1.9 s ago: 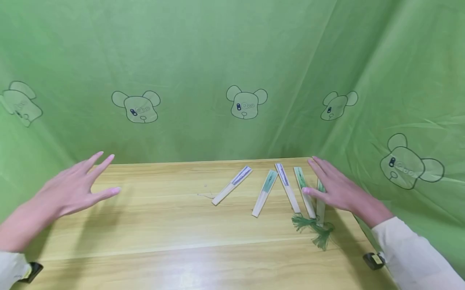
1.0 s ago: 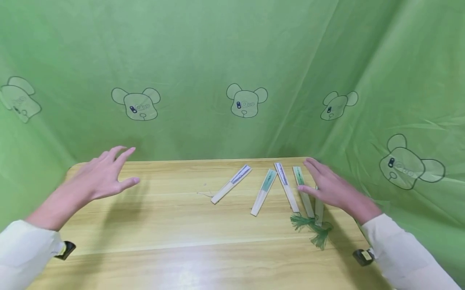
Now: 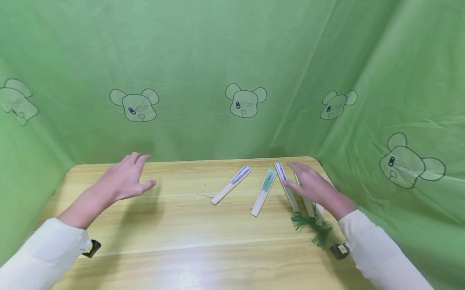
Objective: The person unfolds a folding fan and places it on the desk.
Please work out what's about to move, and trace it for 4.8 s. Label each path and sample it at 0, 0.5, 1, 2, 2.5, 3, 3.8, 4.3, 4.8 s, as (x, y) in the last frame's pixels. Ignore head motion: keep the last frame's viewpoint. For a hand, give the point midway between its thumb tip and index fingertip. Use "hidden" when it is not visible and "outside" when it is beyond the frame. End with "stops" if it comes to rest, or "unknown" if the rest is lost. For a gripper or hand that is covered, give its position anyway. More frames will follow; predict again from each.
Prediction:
left hand: (165, 167) (178, 169) (193, 173) (208, 177) (216, 178) (223, 184) (231, 188) (233, 194) (232, 193)
right hand: (296, 171) (290, 172) (283, 173) (270, 173) (265, 170) (263, 168) (261, 165) (262, 171) (260, 171)

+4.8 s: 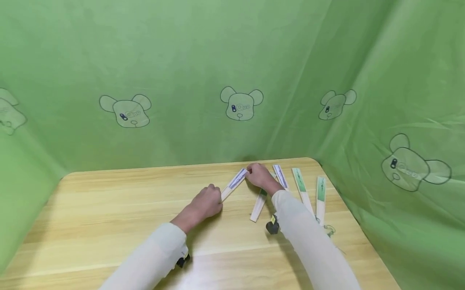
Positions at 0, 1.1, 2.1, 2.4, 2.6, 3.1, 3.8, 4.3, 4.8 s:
white folding fan with red blossoms: (230, 188) (229, 190) (228, 189) (226, 189) (224, 191) (223, 194) (222, 197) (220, 201) (217, 204)
left hand: (229, 199) (230, 201) (228, 202) (225, 202) (224, 204) (225, 207) (225, 211) (224, 217) (221, 220)
right hand: (258, 174) (254, 171) (255, 171) (253, 171) (252, 172) (247, 179) (240, 188) (236, 193) (232, 197)

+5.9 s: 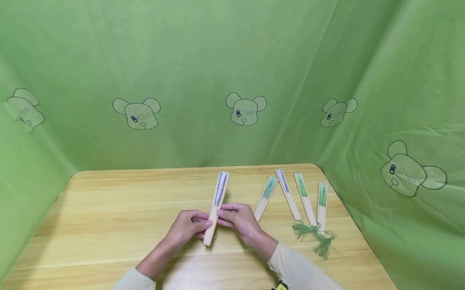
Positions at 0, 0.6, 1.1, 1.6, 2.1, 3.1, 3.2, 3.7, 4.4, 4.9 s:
left hand: (223, 219) (222, 222) (222, 223) (221, 226) (220, 228) (218, 228) (218, 228) (217, 228) (216, 226) (214, 224)
right hand: (230, 209) (228, 213) (227, 214) (226, 217) (226, 218) (227, 217) (227, 217) (228, 217) stops

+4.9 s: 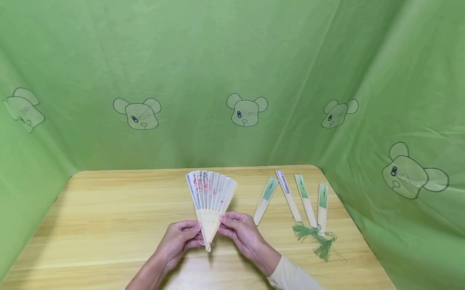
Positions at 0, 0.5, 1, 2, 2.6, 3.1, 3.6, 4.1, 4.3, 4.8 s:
white folding fan with red blossoms: (210, 207) (209, 205) (208, 204) (208, 201) (207, 202) (206, 200) (205, 198) (206, 197) (206, 196) (205, 193)
left hand: (215, 225) (212, 223) (211, 223) (208, 220) (207, 220) stops
right hand: (231, 217) (232, 216) (233, 216) (235, 215) (239, 215) (240, 215) stops

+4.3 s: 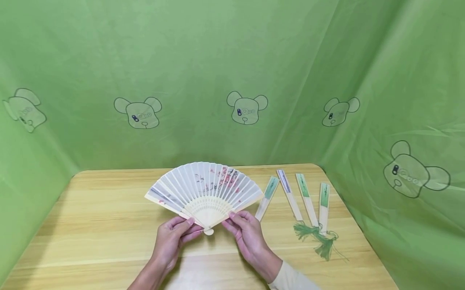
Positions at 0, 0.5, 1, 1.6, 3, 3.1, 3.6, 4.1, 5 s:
white folding fan with red blossoms: (206, 195) (206, 192) (205, 190) (204, 187) (202, 183) (202, 183) (202, 185) (197, 183) (210, 188)
left hand: (206, 219) (205, 218) (203, 217) (202, 216) (199, 213) (200, 213) (201, 214) (200, 212) (205, 208)
right hand: (243, 213) (244, 212) (243, 212) (243, 212) (241, 210) (241, 210) (241, 212) (241, 212) (233, 206)

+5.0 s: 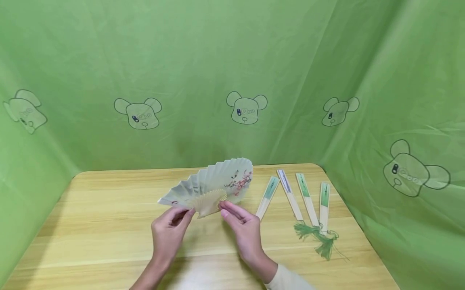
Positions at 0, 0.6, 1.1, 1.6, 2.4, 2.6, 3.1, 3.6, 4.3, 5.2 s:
white folding fan with red blossoms: (210, 188) (217, 189) (225, 186) (225, 186) (217, 182) (216, 181) (215, 181) (210, 180) (200, 179) (192, 180)
left hand: (205, 209) (214, 212) (224, 214) unknown
right hand: (234, 206) (225, 209) (225, 214) (230, 213) (238, 208) (239, 208) (240, 209) (242, 208) (239, 207) (237, 207)

